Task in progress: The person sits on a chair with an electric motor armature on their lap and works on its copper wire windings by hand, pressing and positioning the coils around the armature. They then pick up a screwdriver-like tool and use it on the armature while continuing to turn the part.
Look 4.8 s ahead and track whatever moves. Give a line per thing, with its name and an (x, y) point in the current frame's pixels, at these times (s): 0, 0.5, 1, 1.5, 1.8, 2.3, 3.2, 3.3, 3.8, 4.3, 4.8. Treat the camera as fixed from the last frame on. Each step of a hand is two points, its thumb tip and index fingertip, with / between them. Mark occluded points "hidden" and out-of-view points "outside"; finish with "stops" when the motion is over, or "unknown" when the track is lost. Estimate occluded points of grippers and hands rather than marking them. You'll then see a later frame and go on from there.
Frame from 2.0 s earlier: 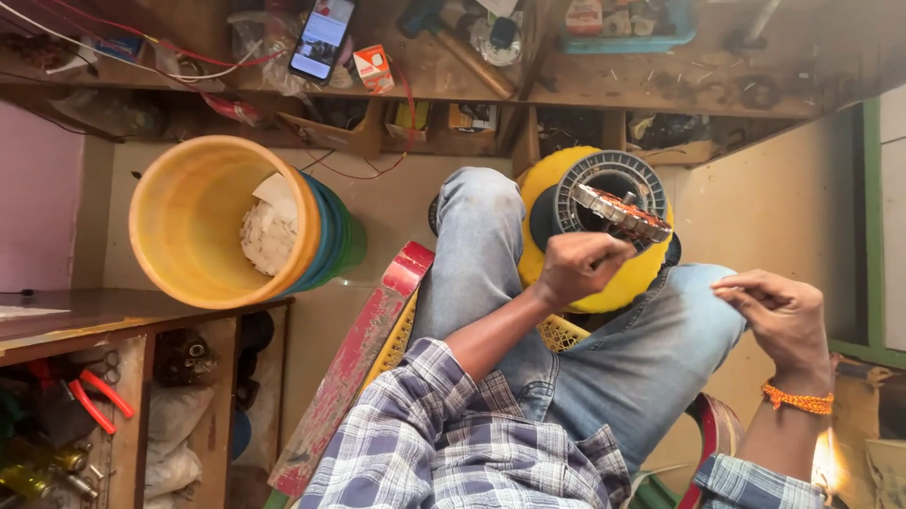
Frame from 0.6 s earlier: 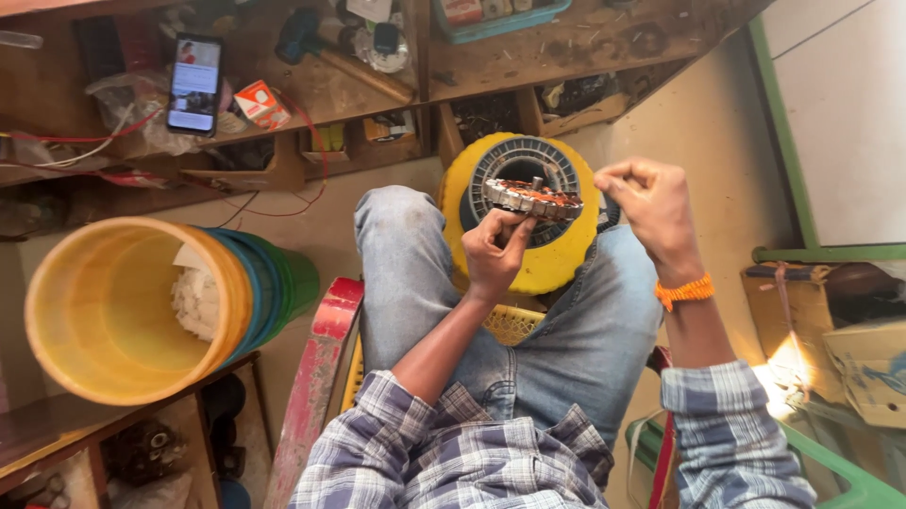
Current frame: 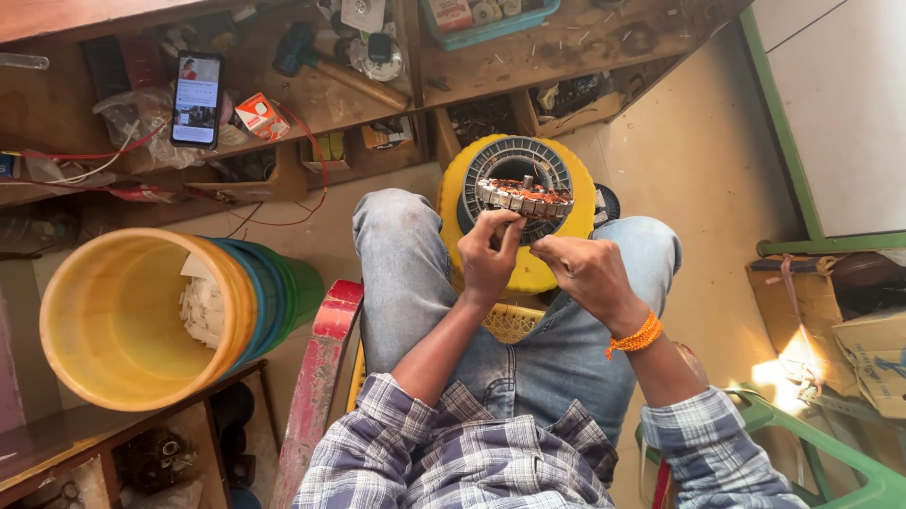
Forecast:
left hand: (521, 218)/(518, 216) (525, 226)/(520, 223) (518, 215)/(513, 222) (519, 215)/(516, 217) (539, 238)/(546, 223) (522, 220)/(518, 221) (521, 221)/(518, 218) (524, 230)/(527, 219) (528, 229)/(522, 225) (512, 219)/(508, 225) (512, 219)/(508, 225)
right hand: (539, 253)/(537, 247) (561, 234)/(567, 228) (541, 175)/(543, 172) (551, 226)/(556, 224) (546, 243)/(550, 241) (552, 199)/(557, 195) (542, 235)/(545, 233) (537, 246)/(541, 242) (556, 252)/(562, 247) (532, 178)/(529, 171) (549, 223)/(550, 216)

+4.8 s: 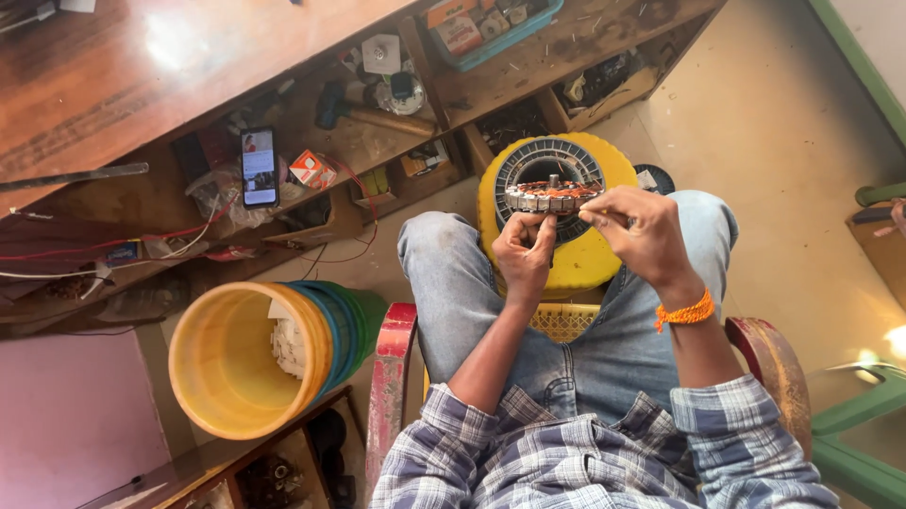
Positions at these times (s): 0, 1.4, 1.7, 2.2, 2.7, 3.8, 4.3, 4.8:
left hand: (552, 216)/(549, 224) (562, 226)/(571, 222) (566, 226)/(562, 226) (560, 225)/(559, 226) (558, 216)/(551, 229) (562, 222)/(558, 233) (554, 222)/(549, 225) (549, 216)/(545, 218)
right hand: (588, 214)/(588, 207) (595, 255)/(589, 247) (582, 257)/(578, 248) (597, 233)/(586, 225) (678, 192)/(677, 189) (719, 232)/(713, 195) (581, 224)/(581, 217) (578, 156)/(577, 154)

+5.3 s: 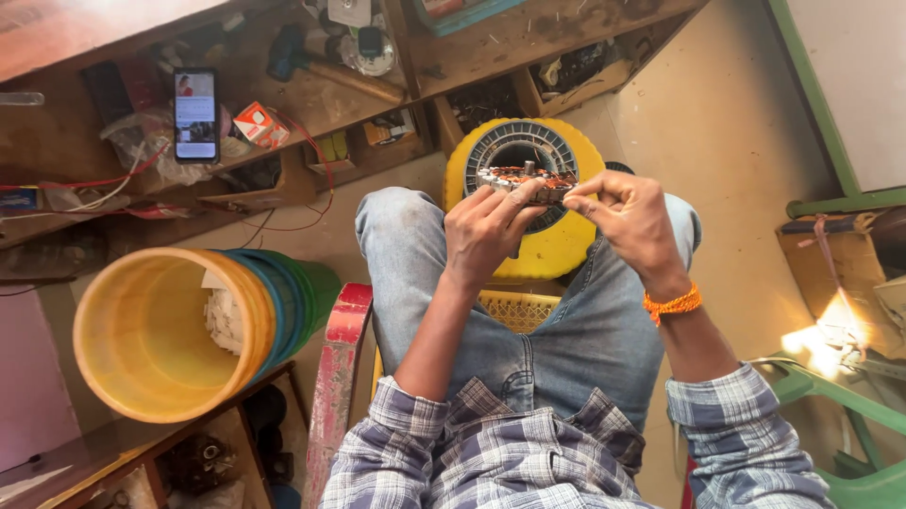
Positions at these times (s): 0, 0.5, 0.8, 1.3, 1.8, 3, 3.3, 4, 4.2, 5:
left hand: (544, 209)/(538, 175) (529, 219)/(551, 202) (540, 215)/(532, 220) (528, 206)/(519, 212) (536, 209)/(528, 206) (525, 210)/(518, 212) (522, 207)/(515, 211) (524, 207)/(518, 203) (530, 215)/(531, 209) (527, 212)/(522, 214)
right hand: (570, 201)/(572, 197) (555, 225)/(555, 218) (570, 243)/(570, 234) (532, 166)/(534, 160) (569, 189)/(572, 186) (555, 213)/(561, 210) (532, 160)/(535, 158) (552, 212)/(558, 209) (550, 229)/(554, 227) (549, 176)/(553, 172)

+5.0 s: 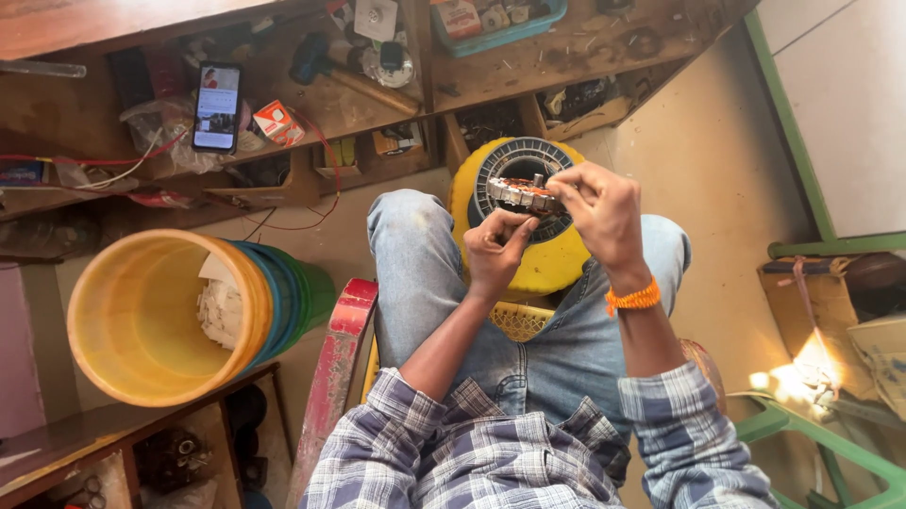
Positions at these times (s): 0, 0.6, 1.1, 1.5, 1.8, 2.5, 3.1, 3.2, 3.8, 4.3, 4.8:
left hand: (533, 220)/(527, 222) (536, 215)/(530, 220) (541, 225)/(540, 215) (544, 226)/(538, 223) (529, 219)/(525, 223) (531, 216)/(525, 215) (531, 220)/(526, 221) (529, 218)/(524, 221) (530, 216)/(526, 219) (549, 241)/(556, 228) (531, 224)/(525, 228)
right hand: (556, 186)/(560, 183) (574, 212)/(577, 208) (550, 237)/(554, 238) (572, 247)/(578, 241) (548, 180)/(551, 177) (553, 227)/(559, 226) (560, 214)/(565, 210) (548, 191)/(552, 188) (565, 217)/(570, 215) (558, 258)/(559, 257) (551, 211)/(557, 208)

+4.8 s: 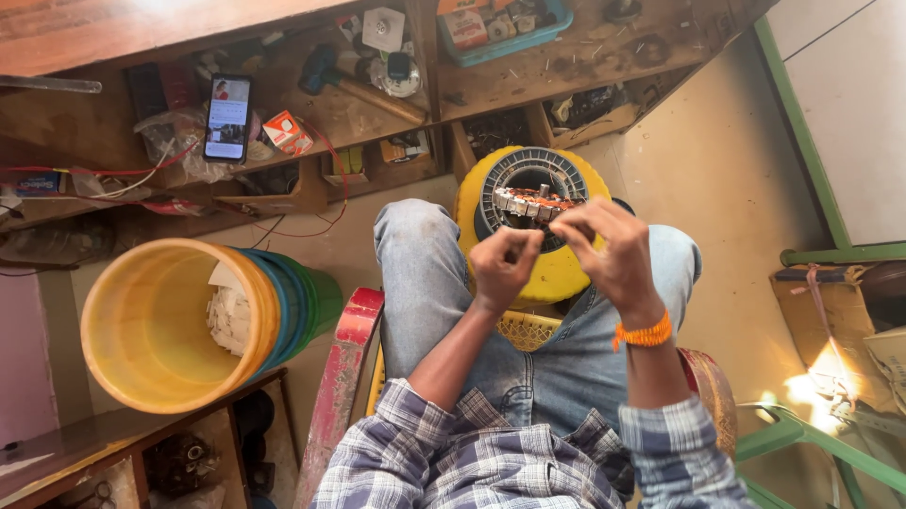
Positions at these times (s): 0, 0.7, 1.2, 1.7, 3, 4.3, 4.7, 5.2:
left hand: (538, 235)/(532, 239) (545, 237)/(526, 216) (537, 227)/(533, 226) (561, 234)/(560, 206) (532, 227)/(527, 233) (535, 228)/(529, 230) (532, 227)/(526, 229) (555, 243)/(558, 231)
right hand: (558, 222)/(564, 220) (550, 209)/(554, 204) (550, 193)/(552, 192) (580, 207)/(585, 209) (565, 169)/(564, 166) (565, 218)/(571, 216) (581, 190)/(584, 191) (558, 244)/(564, 247)

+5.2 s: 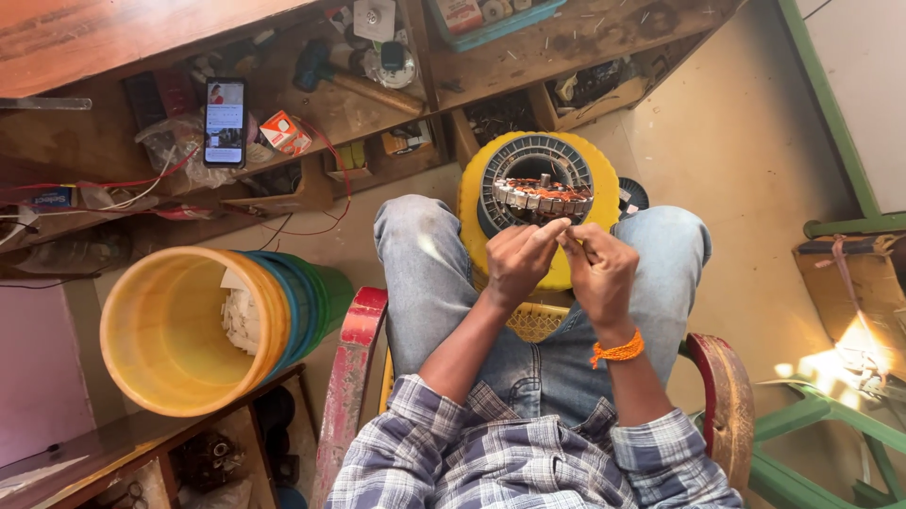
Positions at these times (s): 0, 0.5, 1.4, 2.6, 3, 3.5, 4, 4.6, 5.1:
left hand: (558, 232)/(560, 220) (551, 221)/(543, 222) (542, 217)/(536, 221) (541, 215)/(536, 220) (542, 216)/(537, 217) (558, 239)/(565, 229) (538, 220)/(534, 224) (540, 217)/(534, 219) (566, 234)/(558, 231)
right hand: (560, 233)/(567, 235) (589, 244)/(592, 235) (573, 221)/(577, 218) (570, 169)/(572, 166) (576, 219)/(580, 217) (579, 262)/(581, 256) (548, 177)/(549, 174) (569, 223)/(575, 220) (585, 257)/(586, 253)

